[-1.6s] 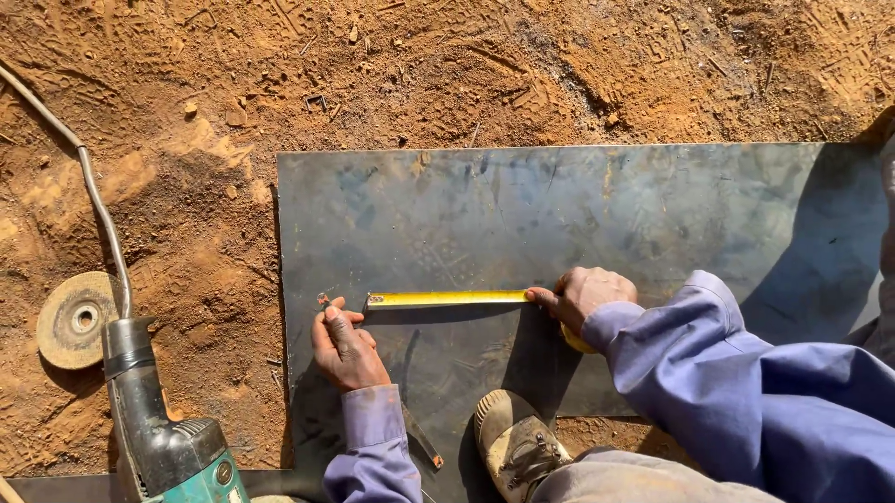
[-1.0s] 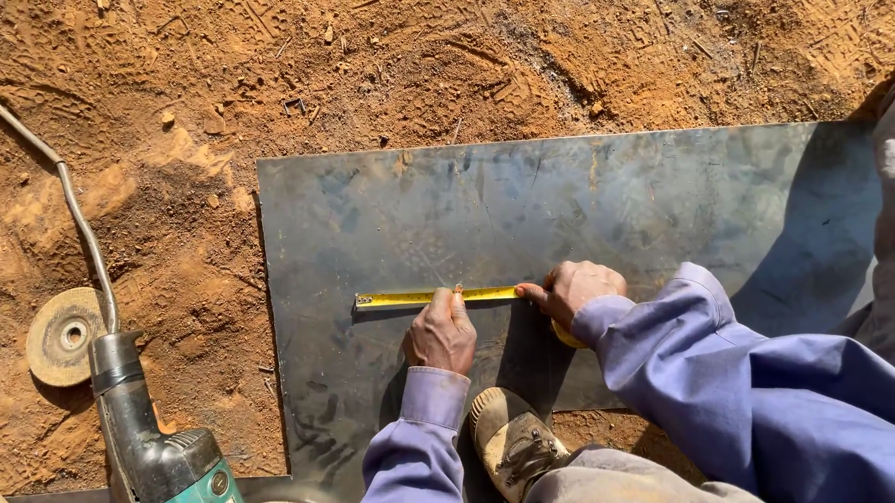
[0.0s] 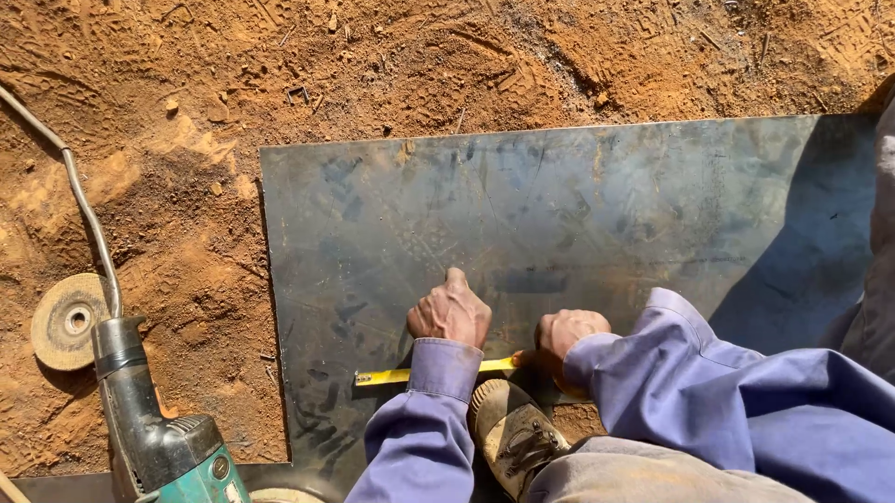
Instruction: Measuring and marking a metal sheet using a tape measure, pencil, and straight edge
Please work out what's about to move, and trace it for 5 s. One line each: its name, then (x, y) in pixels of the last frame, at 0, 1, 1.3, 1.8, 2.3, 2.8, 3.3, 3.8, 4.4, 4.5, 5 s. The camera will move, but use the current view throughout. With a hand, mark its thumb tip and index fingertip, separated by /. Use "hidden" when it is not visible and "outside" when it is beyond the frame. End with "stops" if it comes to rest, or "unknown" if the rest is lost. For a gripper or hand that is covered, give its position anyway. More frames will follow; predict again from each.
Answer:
yellow tape measure: (562, 380) (591, 399) (618, 364) (536, 326) (530, 321) (622, 310) (623, 315) (623, 314) (618, 316) (618, 316) (610, 322)
thin metal marking blade: hidden hidden (419, 293) (440, 289) (438, 280) (439, 279) (440, 282) (508, 266) (547, 273) stops
left hand: (456, 295)/(456, 301) (472, 353)/(473, 353) (428, 299)/(426, 319) (470, 291)/(464, 287) (471, 286)/(465, 283) (462, 285)/(466, 285) (468, 286)/(469, 285) (501, 276)/(501, 265) (547, 275)/(540, 291) (546, 275)/(539, 292) (542, 275)/(539, 282)
right hand: (531, 330)/(552, 350) (566, 403)/(588, 410) (552, 335)/(576, 356) (482, 289)/(507, 310) (485, 289)/(505, 303) (565, 272)/(590, 299) (569, 269)/(600, 298) (570, 268)/(604, 291) (569, 269)/(601, 285) (567, 270)/(602, 284) (584, 280)/(598, 296)

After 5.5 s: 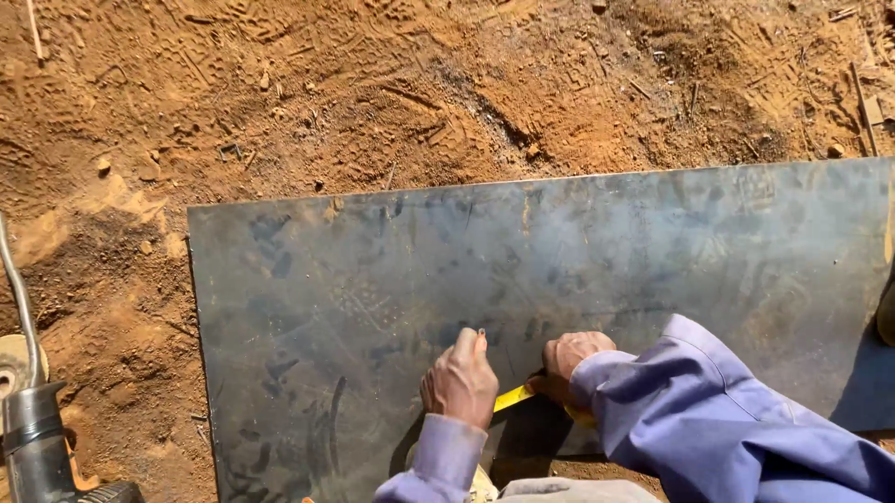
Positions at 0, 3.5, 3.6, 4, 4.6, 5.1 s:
yellow tape measure: (571, 405) hidden hidden (585, 354) stops
thin metal marking blade: (481, 335) hidden hidden (137, 414) (331, 426) (443, 392)
square metal tube straight edge: hidden outside outside (284, 109) (363, 288) (483, 253)
right hand: (526, 395)/(565, 384) outside outside (415, 304)/(420, 299) (454, 408)/(453, 396) (487, 267)/(467, 183)

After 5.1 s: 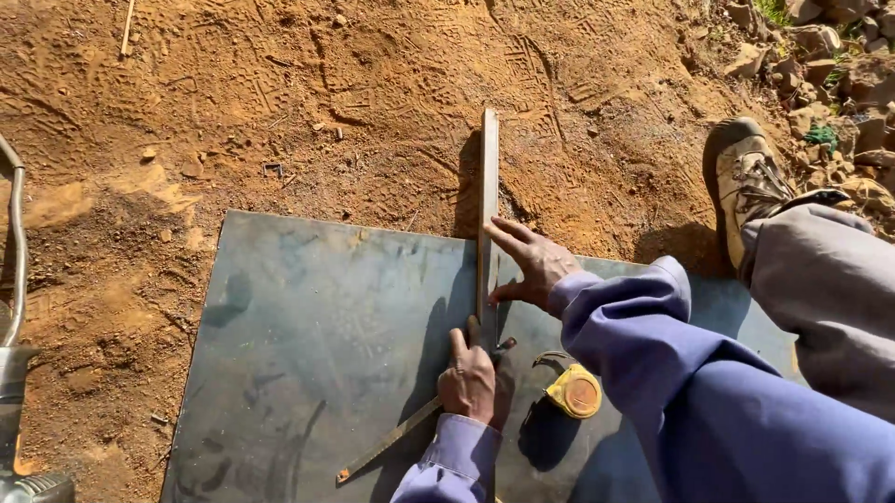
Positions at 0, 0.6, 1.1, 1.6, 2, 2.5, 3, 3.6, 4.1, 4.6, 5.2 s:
thin metal marking blade: (424, 412) (428, 461) (495, 438) (497, 437) (496, 439) (492, 437) (477, 423) hidden hidden (447, 348) hidden
square metal tube straight edge: (487, 286) (489, 292) (488, 282) (490, 277) (490, 278) (489, 278) (490, 274) (489, 269) (489, 274) (491, 284) (498, 225)
left hand: (475, 350)/(467, 321) (498, 403)/(472, 369) (497, 437)/(463, 389) (505, 432)/(466, 388) (500, 439)/(466, 390) (505, 428)/(464, 389) (494, 416)/(457, 384) (475, 259)/(471, 265) (463, 350)/(468, 346) (446, 357)/(447, 370) (463, 317)/(464, 318)
right hand: (492, 296)/(489, 224) (497, 315)/(493, 226) (487, 340)/(492, 258) (485, 368)/(490, 262) (481, 373)/(490, 261) (484, 376)/(489, 259) (485, 377)/(490, 261) (484, 373)/(490, 260) (489, 369)/(490, 263) (488, 372)/(494, 256) (495, 351)/(500, 257)

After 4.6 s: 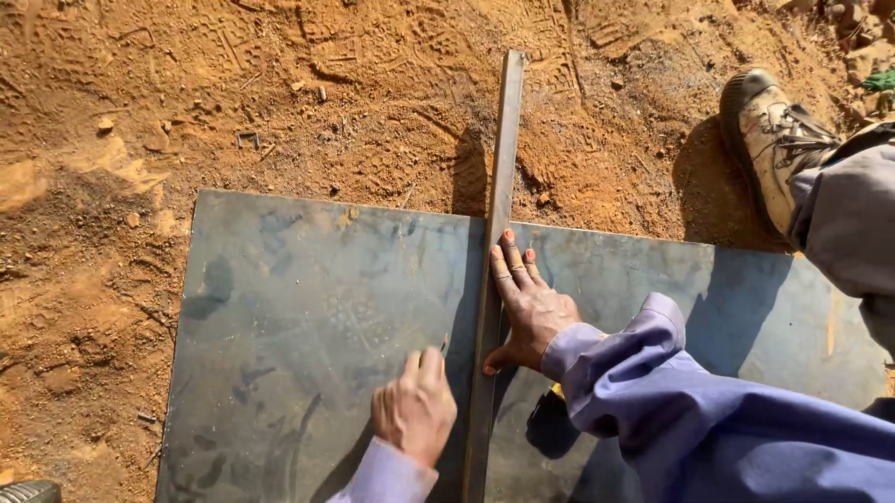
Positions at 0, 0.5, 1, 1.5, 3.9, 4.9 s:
thin metal marking blade: (443, 345) hidden hidden hidden hidden (410, 447)
square metal tube straight edge: (491, 279) (499, 212) (492, 282) (491, 278) (380, 290) (403, 292)
left hand: (442, 355)/(443, 369) (461, 311)/(462, 312) (428, 469)/(435, 460) (462, 366)/(463, 363) unknown
right hand: (487, 377)/(494, 248) (494, 354)/(501, 248) (481, 381)/(489, 249) (489, 368)/(490, 250) (373, 374)/(380, 248) (387, 376)/(389, 247)

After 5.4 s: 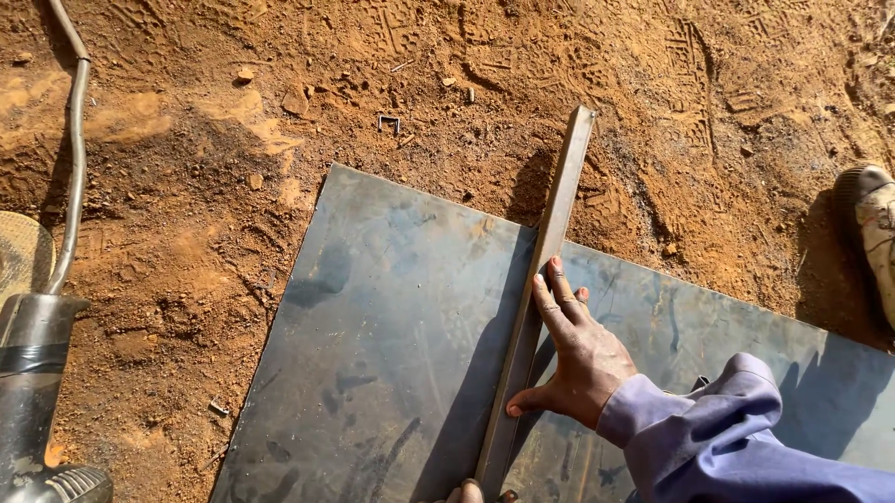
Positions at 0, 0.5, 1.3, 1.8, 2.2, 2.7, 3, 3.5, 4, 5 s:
thin metal marking blade: hidden hidden (513, 281) (511, 351) (510, 406) (508, 472) (502, 471) (507, 464) (515, 294) hidden

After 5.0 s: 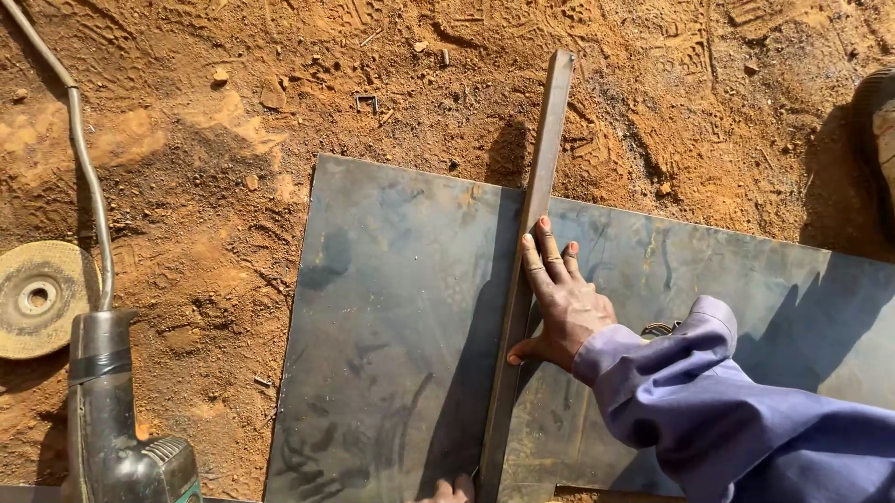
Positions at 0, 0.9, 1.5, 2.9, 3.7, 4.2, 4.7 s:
thin metal marking blade: hidden hidden (469, 367) (420, 358) (419, 356) (406, 360) (416, 359)
square metal tube straight edge: (520, 286) (519, 295) (486, 280) (420, 250) (419, 249) (412, 247) (416, 240)
left hand: (471, 467)/(468, 463) (470, 478)/(464, 467) (471, 388)/(445, 365) (417, 376)/(396, 367) (418, 374)/(400, 373) (408, 383)/(390, 383) (418, 383)/(394, 374)
right hand: (512, 365)/(527, 237) (513, 368)/(526, 238) (469, 342)/(473, 231) (406, 326)/(416, 207) (407, 342)/(417, 208) stops

